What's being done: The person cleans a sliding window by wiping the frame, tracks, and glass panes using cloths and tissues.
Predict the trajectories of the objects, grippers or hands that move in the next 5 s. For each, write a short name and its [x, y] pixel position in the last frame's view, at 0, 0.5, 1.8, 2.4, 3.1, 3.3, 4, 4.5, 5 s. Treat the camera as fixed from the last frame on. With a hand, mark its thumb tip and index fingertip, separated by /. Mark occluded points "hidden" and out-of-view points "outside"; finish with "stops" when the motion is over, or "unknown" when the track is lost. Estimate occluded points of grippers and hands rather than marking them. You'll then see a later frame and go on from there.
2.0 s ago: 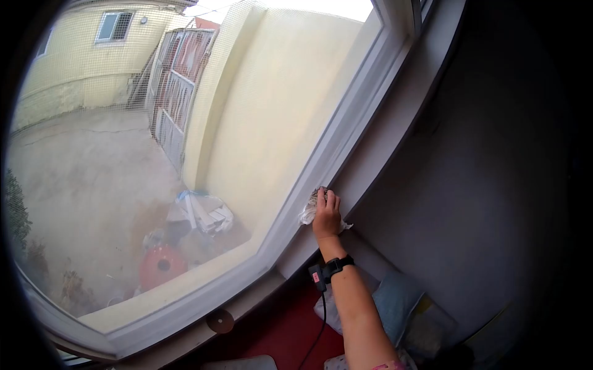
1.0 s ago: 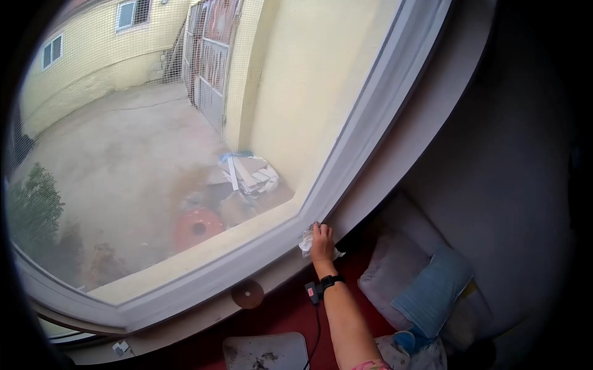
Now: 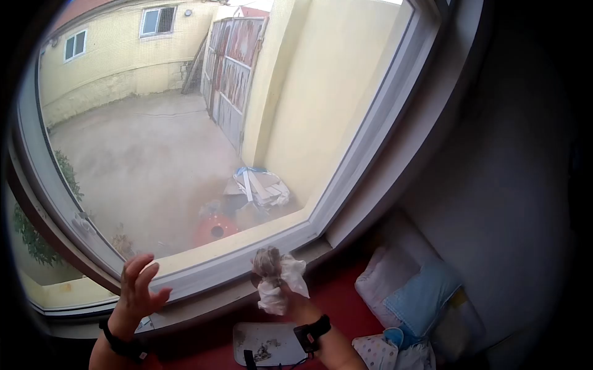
dirty gray wadded cloth: [267, 262] [202, 266] [384, 118] [370, 154] [359, 160] [341, 187] [311, 228] [318, 227] [303, 239]
crumpled white tissue: [280, 289] [225, 293] [369, 139] [353, 179] [344, 178] [328, 204] [302, 240] [307, 241] [296, 250]
left hand: [169, 287]/[154, 266] [203, 278]/[197, 260] [69, 244]/[41, 231] [71, 253]/[56, 244] [68, 259]/[46, 251] [65, 258]/[44, 250] [55, 240]/[33, 232] [62, 247]/[44, 239] [62, 248]/[40, 239]
right hand: [281, 284]/[266, 279] [210, 276]/[210, 258] [380, 126]/[386, 112] [362, 165]/[368, 151] [355, 168]/[358, 156] [338, 195]/[341, 183] [311, 233]/[311, 224] [315, 233]/[317, 225] [303, 242]/[303, 237]

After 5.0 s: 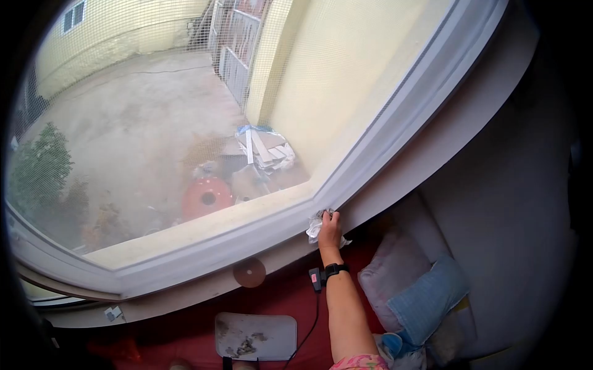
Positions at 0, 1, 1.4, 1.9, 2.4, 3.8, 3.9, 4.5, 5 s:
dirty gray wadded cloth: [325, 215] [294, 269] [108, 299] hidden hidden hidden hidden hidden hidden
crumpled white tissue: [315, 229] [304, 304] [147, 346] hidden hidden hidden hidden hidden hidden
right hand: [325, 218]/[325, 211] [305, 278]/[293, 270] [114, 315]/[105, 286] unknown

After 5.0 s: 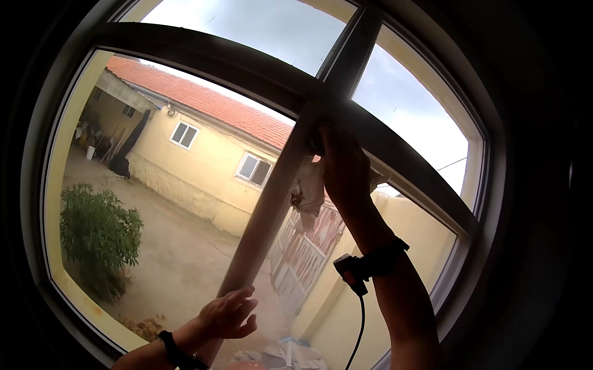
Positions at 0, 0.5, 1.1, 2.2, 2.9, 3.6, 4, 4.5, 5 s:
dirty gray wadded cloth: [320, 139] [321, 140] [331, 152] [329, 145] [323, 152] [244, 261] [323, 101] [209, 333] [222, 280]
crumpled white tissue: [374, 179] [376, 179] [396, 188] [394, 183] [340, 210] [298, 284] [367, 151] [252, 347] [276, 306]
thin stained white wipe: [308, 194] [306, 191] [328, 210] [308, 195] [304, 200] [224, 311] [290, 161] [201, 369] [196, 325]
left hand: [252, 314]/[253, 304] [256, 316]/[257, 305] [254, 316]/[257, 306] [253, 314]/[255, 304] [252, 316]/[254, 304] [204, 341]/[209, 335] [172, 345]/[173, 339] [166, 350]/[165, 341] [168, 356]/[169, 349]
right hand: [331, 151]/[324, 131] [329, 147]/[329, 139] [343, 164]/[340, 141] [335, 150]/[333, 141] [329, 163]/[323, 151] [255, 275]/[242, 251] [319, 119]/[318, 105] [215, 344]/[205, 329] [234, 300]/[225, 278]

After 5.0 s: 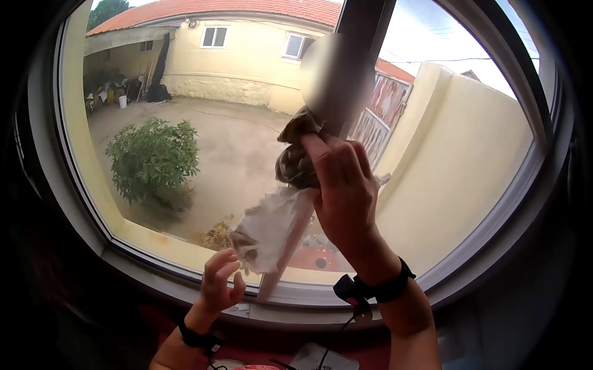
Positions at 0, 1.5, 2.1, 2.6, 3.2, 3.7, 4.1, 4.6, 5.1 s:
dirty gray wadded cloth: [298, 153] [265, 327] [260, 285] [270, 298] [267, 316] [316, 319] [381, 303] [338, 305] [367, 302]
crumpled white tissue: [378, 182] [258, 346] [262, 359] outside [258, 354] [300, 337] [365, 320] [346, 328] [364, 321]
thin stained white wipe: [267, 229] [248, 316] [248, 316] [248, 316] [248, 316] [245, 314] stops
left hand: [237, 273]/[237, 264] [260, 334]/[262, 316] [255, 289]/[256, 283] [261, 303]/[271, 298] [259, 323]/[263, 315] [238, 316]/[238, 309] stops
right hand: [317, 179]/[303, 148] [260, 329]/[269, 322] [271, 341]/[279, 334] [293, 365]/[295, 362] [268, 335]/[271, 327] [310, 319]/[322, 318] [377, 303]/[386, 302] [336, 309]/[340, 304] [367, 304]/[369, 301]

